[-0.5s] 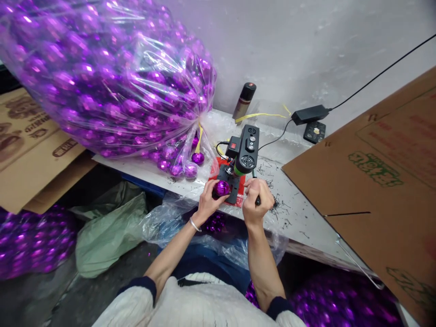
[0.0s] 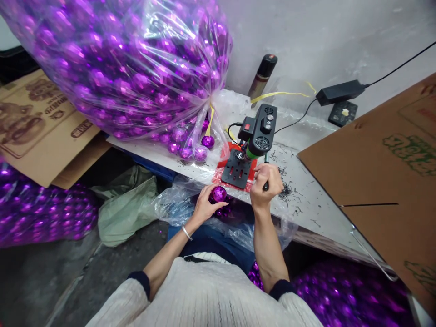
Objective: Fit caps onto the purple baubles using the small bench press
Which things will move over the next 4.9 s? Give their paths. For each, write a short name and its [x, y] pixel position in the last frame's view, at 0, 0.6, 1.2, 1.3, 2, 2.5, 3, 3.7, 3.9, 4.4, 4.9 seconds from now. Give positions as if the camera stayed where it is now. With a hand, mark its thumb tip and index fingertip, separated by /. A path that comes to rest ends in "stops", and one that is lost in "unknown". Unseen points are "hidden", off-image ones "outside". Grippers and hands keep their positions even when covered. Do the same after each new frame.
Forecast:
shiny purple bauble: [208, 142] [211, 141] [213, 153] [218, 160] [237, 167] [240, 167] [240, 168] [240, 168] [239, 167] [236, 193] hidden
bench press lever with black handle: [266, 186] [263, 186] [266, 185] [268, 183] [273, 179] [271, 182] [259, 189] [256, 189] [252, 189] [270, 184] [263, 185]
left hand: [227, 202]/[219, 184] [210, 144]/[215, 140] [215, 153]/[211, 147] [220, 158]/[217, 155] [240, 174]/[234, 160] [243, 175]/[238, 160] [241, 176]/[238, 160] [241, 175]/[238, 161] [241, 175]/[238, 161] [239, 206]/[236, 184] [207, 135]/[211, 126]
right hand: [265, 170]/[254, 178] [260, 172]/[251, 178] [264, 169]/[254, 177] [266, 167]/[255, 176] [268, 164]/[257, 171] [266, 166]/[256, 171] [256, 177]/[248, 181] [256, 178]/[248, 182] [252, 179]/[245, 184] [267, 167]/[256, 176] [260, 172]/[251, 180]

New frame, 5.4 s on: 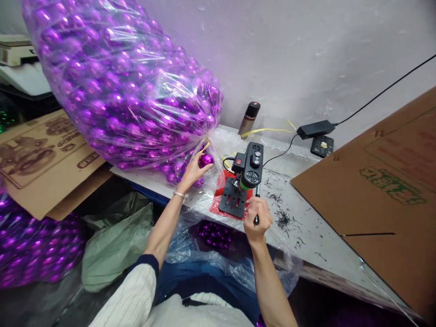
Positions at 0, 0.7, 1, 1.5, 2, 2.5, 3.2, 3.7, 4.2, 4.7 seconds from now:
shiny purple bauble: [206, 161] [229, 196] [231, 198] [235, 199] [237, 195] [237, 196] [237, 197] [238, 196] [228, 243] hidden
left hand: [211, 165]/[206, 155] [234, 201]/[226, 187] [236, 205]/[226, 188] [237, 206]/[234, 191] [240, 204]/[236, 187] [239, 204]/[235, 188] [239, 205]/[236, 189] [240, 205]/[236, 189] [233, 259]/[231, 232] [209, 164]/[204, 161]

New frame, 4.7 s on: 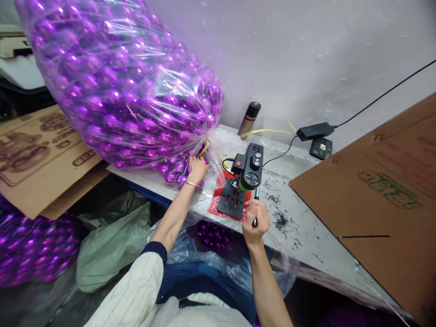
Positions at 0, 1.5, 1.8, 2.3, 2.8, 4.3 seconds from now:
bench press lever with black handle: [255, 222] [263, 218] [261, 219] [253, 222] [252, 222] [256, 220]
left hand: [208, 164]/[203, 160] [235, 201]/[223, 183] [238, 204]/[224, 180] [238, 205]/[227, 181] [239, 205]/[228, 182] [206, 172]/[209, 171]
right hand: [252, 207]/[243, 213] [258, 202]/[249, 207] [257, 203]/[248, 207] [250, 209]/[242, 213] stops

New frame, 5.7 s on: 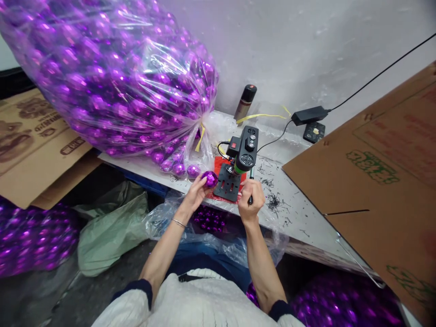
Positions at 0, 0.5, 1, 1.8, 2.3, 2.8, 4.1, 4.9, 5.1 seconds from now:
shiny purple bauble: [210, 180] [216, 180] [220, 182] [229, 183] [231, 181] [231, 182] [226, 204] hidden hidden
bench press lever with black handle: [251, 199] [261, 192] [258, 195] [257, 195] [250, 200] [247, 202] [255, 198] [249, 199] [249, 199]
left hand: [206, 177]/[208, 175] [210, 175]/[217, 177] [227, 184]/[220, 176] [235, 189]/[230, 176] [236, 189]/[231, 175] [235, 188]/[231, 174] [231, 216]/[226, 194] [196, 131]/[197, 137] [199, 151]/[199, 152]
right hand: [248, 186]/[240, 193] [255, 176]/[246, 185] [253, 180]/[245, 188] [252, 182]/[243, 186] [247, 188]/[238, 191] [244, 192]/[238, 193] [251, 183]/[243, 191] [247, 187]/[239, 193] [246, 188]/[238, 193]

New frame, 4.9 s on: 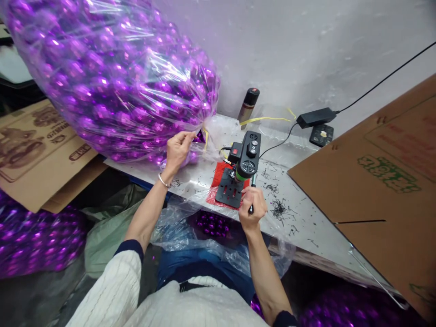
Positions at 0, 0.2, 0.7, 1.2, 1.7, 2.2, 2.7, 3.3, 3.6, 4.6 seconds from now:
shiny purple bauble: hidden hidden hidden [199, 151] [218, 188] [226, 185] [231, 187] [228, 184] [225, 183] [233, 187]
bench press lever with black handle: [251, 208] [251, 207] [250, 209] [249, 208] [250, 209] [250, 208] [250, 209] [262, 201] [263, 200] [253, 209]
left hand: [197, 137]/[198, 143] [200, 156]/[201, 156] [204, 158]/[204, 148] [205, 155]/[200, 146] [219, 186]/[216, 180] [231, 189]/[224, 178] [236, 192]/[230, 179] [233, 188]/[226, 176] [229, 185]/[225, 176] [237, 194]/[232, 179]
right hand: [249, 195]/[240, 201] [248, 196]/[240, 201] [247, 196]/[239, 201] [247, 196]/[239, 201] [247, 196]/[239, 201] [246, 196]/[240, 201] [247, 196]/[241, 200] [256, 186]/[247, 193] [257, 185]/[248, 192] [248, 196]/[241, 200]

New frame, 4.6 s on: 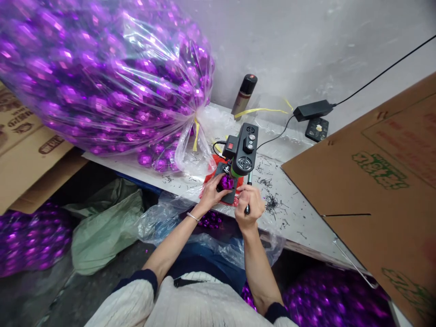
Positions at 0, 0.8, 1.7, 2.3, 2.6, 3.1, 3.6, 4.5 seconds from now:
shiny purple bauble: [227, 183] [227, 183] [227, 183] [226, 183] [221, 225] hidden hidden hidden
large clear bag of purple baubles with yellow tie: [107, 77] [107, 77] [107, 77] [107, 77] [107, 77] [107, 77] [79, 58] [90, 62]
bench press lever with black handle: [247, 208] [247, 209] [243, 209] [255, 204] [248, 206] [244, 207] stops
left hand: [230, 189]/[226, 174] [230, 190]/[226, 174] [231, 190]/[227, 175] [230, 192]/[224, 175] [226, 237]/[226, 214] [145, 100]/[102, 84] [146, 70]/[97, 47] [145, 112]/[126, 99]

